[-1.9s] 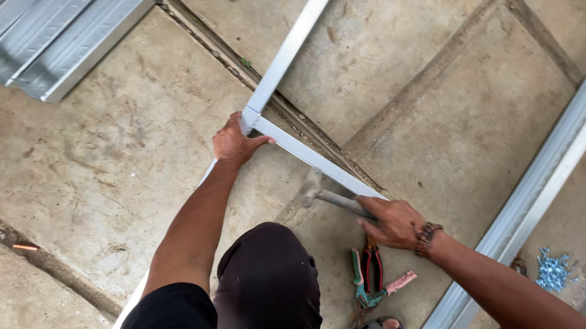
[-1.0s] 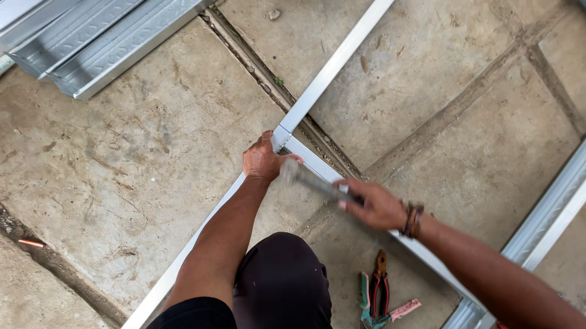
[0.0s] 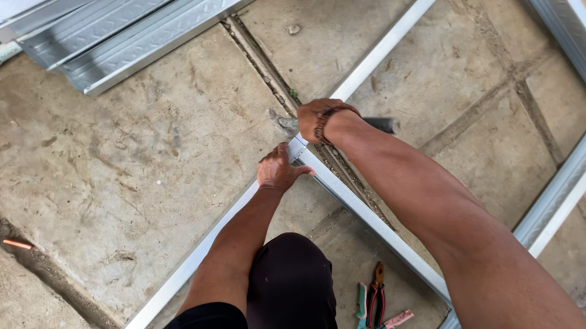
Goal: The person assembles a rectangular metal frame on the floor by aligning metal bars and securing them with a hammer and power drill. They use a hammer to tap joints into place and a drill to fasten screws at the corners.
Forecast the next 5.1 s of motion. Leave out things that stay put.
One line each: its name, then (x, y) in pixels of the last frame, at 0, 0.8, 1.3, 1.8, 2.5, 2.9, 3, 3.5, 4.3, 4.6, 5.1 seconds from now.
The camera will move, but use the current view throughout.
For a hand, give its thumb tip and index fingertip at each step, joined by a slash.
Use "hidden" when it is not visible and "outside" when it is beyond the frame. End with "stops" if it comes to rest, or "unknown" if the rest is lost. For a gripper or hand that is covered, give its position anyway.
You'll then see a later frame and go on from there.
grey metal hammer: (295, 123) outside outside outside outside outside outside outside outside stops
left hand: (321, 174)/(286, 141) (331, 190)/(332, 141) (430, 305)/(478, 297) (429, 294)/(467, 294) (426, 292)/(459, 297) (426, 290)/(456, 295) (425, 289)/(455, 294) (425, 287)/(452, 292) (429, 292)/(461, 296) (434, 295)/(469, 295) (460, 320)/(459, 311)
right hand: (311, 129)/(309, 121) outside outside outside outside outside outside outside outside outside outside

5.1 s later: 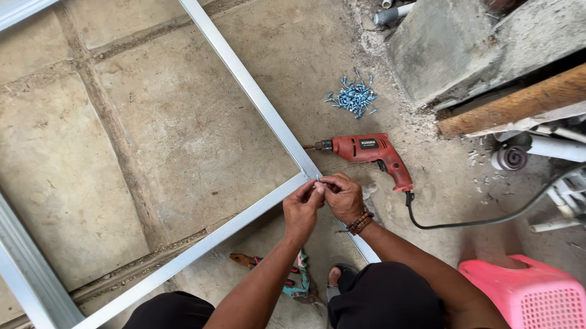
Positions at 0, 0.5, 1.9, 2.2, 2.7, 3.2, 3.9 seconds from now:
red corded power drill: (370, 149) (368, 148) (390, 191) (391, 195) (388, 197) (396, 201) (407, 183)
small blue screw: (317, 181) (296, 189) (297, 176) (296, 184) (295, 189) (305, 183) (317, 159)
left hand: (318, 188)/(316, 179) (296, 189)/(299, 189) (292, 173)/(294, 169) (293, 179)/(293, 179) (295, 183)/(296, 184) (303, 176)/(304, 176) (342, 176)/(345, 178)
right hand: (312, 177)/(315, 171) (371, 139)/(388, 151) (418, 222)/(411, 206) (421, 226)/(411, 205) (419, 226)/(408, 206) (426, 238)/(400, 219) (430, 223)/(410, 212)

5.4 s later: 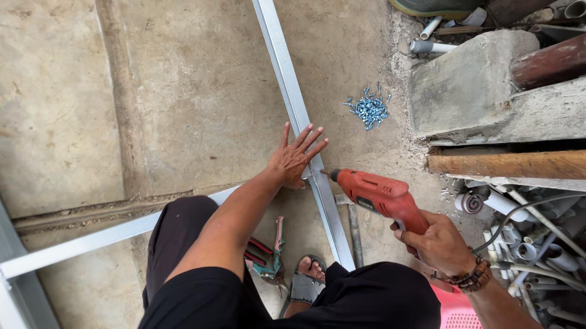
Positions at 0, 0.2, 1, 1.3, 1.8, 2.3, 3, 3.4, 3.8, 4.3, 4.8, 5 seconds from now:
red corded power drill: (380, 196) (382, 199) (378, 191) (379, 192) (376, 189) (378, 189) (371, 185) (380, 175) stops
left hand: (302, 189)/(322, 143) (303, 186)/(319, 153) (302, 190)/(323, 156) (304, 189)/(323, 155) (309, 189)/(325, 155) (307, 191)/(326, 155) (341, 201)/(335, 137) (403, 184)/(381, 163) stops
right hand: (396, 233)/(396, 230) (404, 239)/(400, 233) (399, 229)/(403, 226) (402, 231)/(404, 227) (395, 225)/(404, 227) (404, 228)/(401, 223) (389, 220)/(406, 229) (392, 219)/(407, 230) (390, 217)/(413, 231) (389, 220)/(406, 231) (391, 217)/(411, 229) (393, 219)/(402, 228)

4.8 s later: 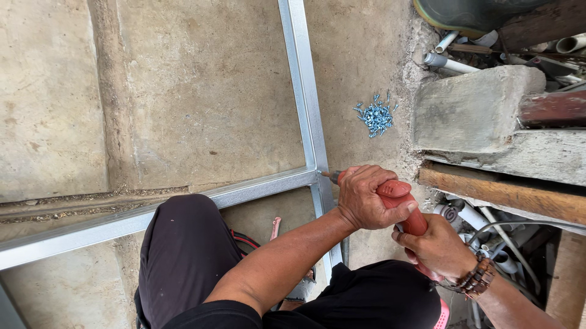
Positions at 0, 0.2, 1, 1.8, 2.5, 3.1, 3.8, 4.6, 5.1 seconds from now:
red corded power drill: (390, 193) (390, 194) (389, 195) (386, 188) (401, 190) (386, 208) (388, 208) (394, 181) (383, 178)
small blue screw: (320, 172) (320, 172) hidden (317, 171) (315, 171) (316, 164) (313, 160) (337, 146) (326, 146)
left hand: (415, 208)/(395, 185) (413, 208)/(395, 186) (382, 225)/(388, 158) (292, 187)/(327, 154) (300, 186)/(322, 149) (312, 162)/(315, 160) (312, 161)/(314, 161) (305, 173)/(315, 132) (291, 189)/(311, 143)
right hand: (393, 234)/(411, 248) (395, 236)/(402, 246) (396, 232)/(403, 239) (405, 224)/(402, 222) (410, 221)/(399, 209) (394, 239)/(380, 217) (394, 239)/(378, 215) (399, 198)/(380, 184) (385, 189)/(384, 201)

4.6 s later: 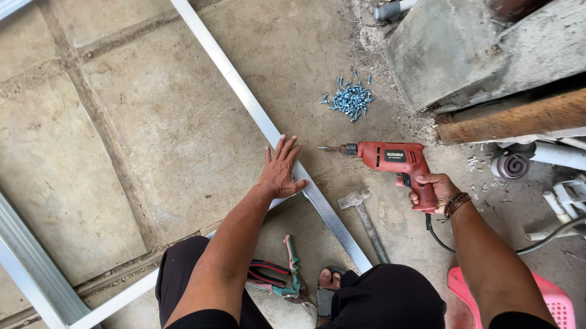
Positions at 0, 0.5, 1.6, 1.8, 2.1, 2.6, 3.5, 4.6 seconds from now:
grey metal hammer: (368, 227) (368, 227) (348, 195) (349, 192) (350, 193) (344, 195) (366, 212) (364, 231)
left hand: (306, 185)/(301, 144) (298, 206)/(302, 155) (293, 202)/(306, 160) stops
right hand: (410, 175)/(391, 167) (407, 169)/(417, 182) (343, 195)/(348, 174) (340, 196)/(346, 176) (341, 196)/(346, 176) (337, 197)/(342, 175) (356, 211)/(364, 195) (409, 165)/(407, 175)

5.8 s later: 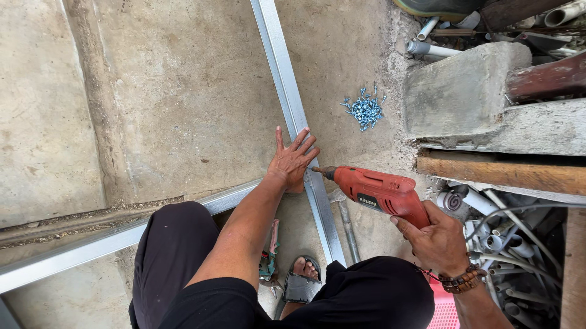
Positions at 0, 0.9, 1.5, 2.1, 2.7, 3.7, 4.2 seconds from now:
red corded power drill: (377, 192) (368, 198) (370, 201) (372, 203) (372, 201) (361, 204) (357, 192)
left hand: (299, 186)/(317, 151) (311, 181)/(318, 151) (308, 190)/(321, 155) (304, 193)/(321, 158) (306, 196)/(322, 159) (307, 192)/(322, 158) (303, 187)/(317, 154)
right hand: (395, 221)/(407, 218) (386, 228)/(400, 226) (388, 236)/(403, 246) (389, 238)/(402, 248) (391, 235)/(403, 247) (388, 231)/(394, 232) (380, 226)/(390, 226)

